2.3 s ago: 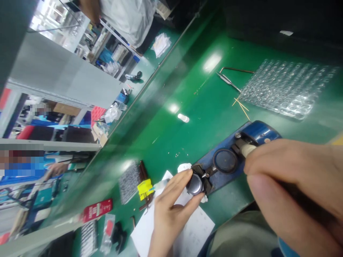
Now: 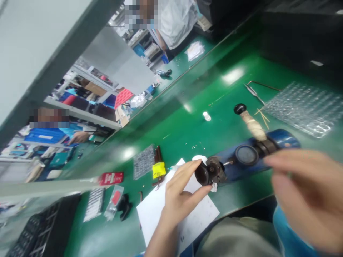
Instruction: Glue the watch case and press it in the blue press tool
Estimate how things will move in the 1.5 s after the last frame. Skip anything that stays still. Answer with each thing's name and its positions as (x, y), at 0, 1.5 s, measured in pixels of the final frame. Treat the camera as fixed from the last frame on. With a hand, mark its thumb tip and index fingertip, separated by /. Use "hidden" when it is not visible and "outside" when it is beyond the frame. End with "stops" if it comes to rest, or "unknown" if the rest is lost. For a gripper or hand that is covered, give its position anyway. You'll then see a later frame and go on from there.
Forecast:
round black watch case: (203, 174) (167, 256)
left hand: (211, 188)/(203, 162) outside/(174, 243)
right hand: (265, 173)/(259, 157) (183, 243)/(168, 248)

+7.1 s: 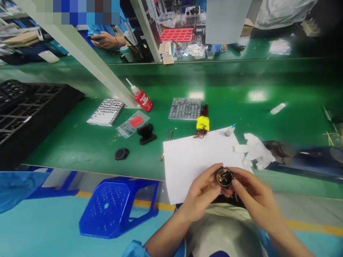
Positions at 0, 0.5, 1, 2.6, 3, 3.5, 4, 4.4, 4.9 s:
round black watch case: (224, 177) (226, 174) (224, 174) (207, 168) (208, 169) stops
small glue bottle with teal needle tip: (229, 131) (229, 131) (229, 131) (248, 165) (245, 163) (239, 167) stops
left hand: (222, 190)/(223, 167) (225, 183)/(224, 166) (221, 181)/(222, 162) (220, 176)/(212, 161) (221, 176)/(212, 164) stops
right hand: (233, 181)/(227, 171) (232, 186)/(226, 179) (243, 180)/(239, 169) (242, 168)/(247, 167) (244, 169)/(244, 167) (233, 179)/(237, 168) stops

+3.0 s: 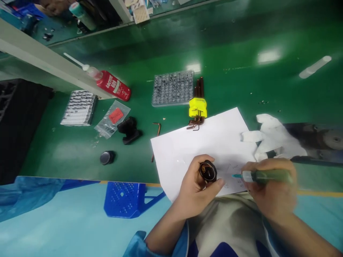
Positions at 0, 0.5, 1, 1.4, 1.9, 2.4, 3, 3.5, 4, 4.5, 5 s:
small glue bottle with teal needle tip: (265, 176) (254, 183) (253, 183) (253, 183) (254, 183) (255, 180) (255, 179) (255, 180) (254, 180) (254, 181) (283, 147)
left hand: (226, 180)/(213, 164) (225, 180)/(214, 163) (226, 180)/(215, 163) (226, 180)/(215, 162) (225, 181)/(216, 163) (223, 182)/(217, 165) (223, 184)/(219, 167) (222, 184)/(220, 166) (223, 185)/(220, 168) (223, 185)/(219, 166) (226, 186)/(217, 162)
right hand: (260, 179)/(259, 173) (242, 186)/(250, 178) (240, 186)/(247, 178) (242, 186)/(249, 177) (242, 186)/(247, 178) (247, 178)/(249, 179) (246, 176)/(249, 178) (247, 177)/(250, 179) (246, 177)/(250, 179) (244, 178)/(248, 180) (270, 149)/(267, 144)

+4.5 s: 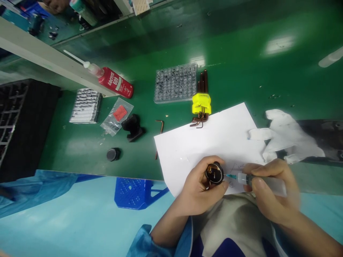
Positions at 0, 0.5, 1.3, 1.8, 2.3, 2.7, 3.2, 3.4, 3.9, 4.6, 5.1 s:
round black watch case: (214, 173) (214, 171) (206, 165) (208, 164) (209, 162) (211, 161) (202, 160) stops
small glue bottle with teal needle tip: (262, 183) (296, 148) hidden hidden hidden hidden (239, 110) stops
left hand: (227, 185)/(223, 165) (231, 186)/(222, 161) (212, 174)/(207, 155) (219, 179)/(209, 151) (217, 159)/(215, 152) (214, 166)/(211, 151) (203, 163)/(206, 149) (204, 163)/(206, 149) (204, 166)/(203, 148) stops
right hand: (251, 179)/(255, 181) (281, 149)/(278, 144) (199, 120)/(193, 114) (180, 95)/(182, 99) unknown

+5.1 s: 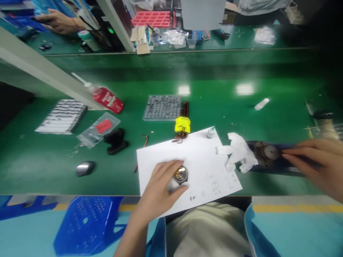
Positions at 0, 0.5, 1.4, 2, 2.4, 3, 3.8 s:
round black watch case: (181, 174) (187, 182) (229, 201) (259, 153) (272, 149) (266, 148) (264, 149)
left hand: (182, 182)/(183, 162) (192, 190)/(186, 169) (227, 210)/(233, 190) (254, 163)/(266, 145) (269, 161)/(280, 143) (263, 159)/(273, 139) (266, 162)/(265, 141)

